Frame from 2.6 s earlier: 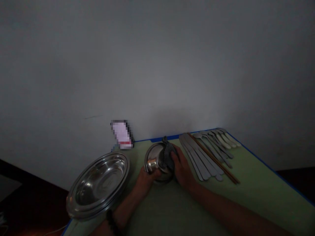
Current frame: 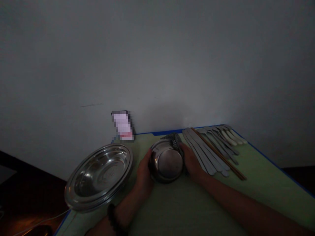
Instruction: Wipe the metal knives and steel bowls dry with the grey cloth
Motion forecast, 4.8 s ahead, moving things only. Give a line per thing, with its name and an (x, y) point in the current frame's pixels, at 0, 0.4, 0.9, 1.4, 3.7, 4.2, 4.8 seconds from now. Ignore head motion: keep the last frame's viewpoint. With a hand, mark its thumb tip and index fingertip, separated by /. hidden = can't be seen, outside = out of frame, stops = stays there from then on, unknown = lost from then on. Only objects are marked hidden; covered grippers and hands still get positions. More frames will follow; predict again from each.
small steel bowl: (166, 161) (167, 161) (167, 159) (168, 157) (168, 149) (167, 149) (170, 149)
grey cloth: (175, 141) (176, 142) (178, 140) (180, 140) (185, 144) (185, 145) (187, 143)
left hand: (152, 149)/(158, 150) (152, 149)/(157, 150) (154, 157)/(158, 150) (161, 169)/(155, 146) (169, 161)/(161, 149) (168, 164)/(157, 148) (171, 168)/(161, 152)
right hand: (179, 142)/(173, 143) (179, 143)/(173, 144) (182, 141)/(176, 143) (184, 141)/(178, 141) (185, 139)/(176, 142) (186, 140)/(176, 141) (189, 139)/(178, 139)

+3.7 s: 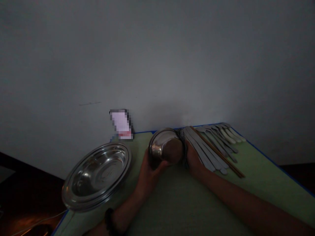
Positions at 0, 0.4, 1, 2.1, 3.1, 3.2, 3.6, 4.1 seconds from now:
small steel bowl: (166, 148) (166, 148) (169, 148) (168, 150) (163, 152) (163, 152) (161, 151) (159, 149)
grey cloth: (184, 143) (184, 144) (186, 142) (180, 144) (173, 144) stops
left hand: (167, 160)/(159, 147) (166, 163)/(156, 147) (169, 166)/(160, 150) (172, 168)/(169, 156) (165, 166)/(169, 159) (165, 167)/(169, 159) (166, 163)/(166, 153) (165, 162)/(163, 151)
right hand: (183, 138)/(175, 140) (184, 138)/(174, 140) (187, 137)/(177, 137) (180, 145)/(177, 134) (177, 142)/(173, 136) (176, 142)/(173, 137) (176, 143)/(172, 135) (169, 151)/(170, 136)

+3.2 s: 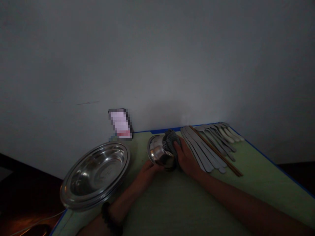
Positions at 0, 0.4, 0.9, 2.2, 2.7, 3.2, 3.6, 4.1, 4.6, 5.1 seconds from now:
left hand: (164, 167)/(168, 158) (165, 162)/(165, 153) (164, 161)/(162, 150) (164, 163)/(164, 153) (166, 164)/(165, 149) unknown
right hand: (175, 142)/(172, 136) (175, 142)/(171, 134) (168, 151)/(169, 135) (170, 154)/(170, 137) (166, 154)/(170, 134) (169, 158)/(168, 137) (164, 153)/(160, 142) (169, 149)/(164, 132) (171, 147)/(166, 133) (175, 142)/(174, 128)

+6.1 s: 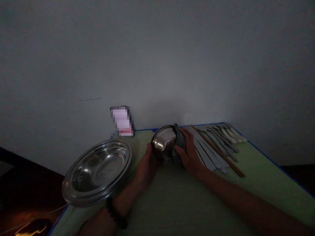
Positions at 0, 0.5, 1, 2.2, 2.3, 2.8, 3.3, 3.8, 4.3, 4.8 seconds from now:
small steel bowl: (165, 143) (165, 143) (164, 145) (162, 144) (160, 144) (168, 151) (167, 149) (166, 149) (168, 145) (163, 145)
grey cloth: (179, 144) (178, 143) (175, 144) (172, 144) (168, 148) (174, 149) (179, 142) (176, 143) (181, 144) (174, 146)
left hand: (151, 141)/(163, 140) (151, 142)/(163, 140) (151, 142)/(164, 140) (160, 148)/(162, 143) (159, 147)/(161, 143) (161, 151)/(166, 147) (156, 146)/(164, 141) (153, 145)/(163, 140) (155, 146)/(163, 139) (157, 147)/(161, 141)
right hand: (176, 145)/(179, 129) (171, 149)/(178, 128) (174, 148)/(172, 131) (170, 150)/(171, 131) (166, 156)/(167, 135) (171, 145)/(167, 135) (178, 142)/(177, 133) (175, 145)/(175, 131) (181, 143)/(182, 130) (167, 157)/(173, 132)

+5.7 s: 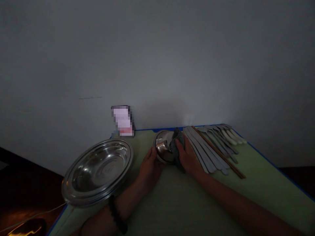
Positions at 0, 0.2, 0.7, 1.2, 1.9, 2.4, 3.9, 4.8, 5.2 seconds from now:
small steel bowl: (166, 147) (164, 148) (165, 153) (164, 149) (167, 154) (169, 152) (174, 146) (174, 161) (161, 146)
grey cloth: (178, 147) (171, 148) (158, 141) (173, 139) (154, 141) (169, 137) (182, 130) (167, 143) (170, 141)
left hand: (158, 147)/(162, 143) (158, 149)/(162, 146) (155, 149)/(158, 143) (155, 149)/(159, 143) (158, 152)/(161, 147) (156, 151)/(161, 146) (154, 145)/(163, 143) (163, 154)/(162, 144) (157, 154)/(147, 141)
right hand: (178, 141)/(178, 132) (167, 154)/(173, 136) (154, 144)/(155, 137) (172, 139)/(172, 133) (152, 142)/(155, 142) (169, 133)/(167, 137) (174, 130)/(174, 131) (169, 144)/(168, 137) (169, 133)/(170, 135)

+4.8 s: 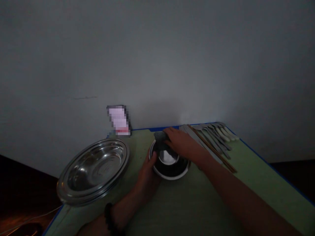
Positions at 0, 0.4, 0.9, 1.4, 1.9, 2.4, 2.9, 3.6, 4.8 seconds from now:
small steel bowl: (169, 159) (156, 144) (176, 166) (158, 150) (168, 158) (156, 145) (168, 152) (156, 149) (266, 170)
grey cloth: (162, 141) (166, 139) (162, 151) (172, 138) (159, 142) (169, 139) (165, 130) (184, 151) (190, 141)
left hand: (159, 152)/(158, 142) (153, 152)/(143, 139) (168, 161)/(170, 154) (161, 155)/(159, 147) (168, 162)/(166, 153) (163, 154)/(160, 148) (172, 162)/(174, 165) (159, 158)/(164, 166) (188, 158)/(186, 157)
right hand: (165, 142)/(164, 136) (164, 131)/(166, 133) (171, 146)/(161, 147) (166, 133)/(166, 136) (165, 142)/(158, 139) (166, 133)/(167, 139) (167, 135)/(165, 133) (181, 132)/(179, 129) (252, 150)/(249, 140)

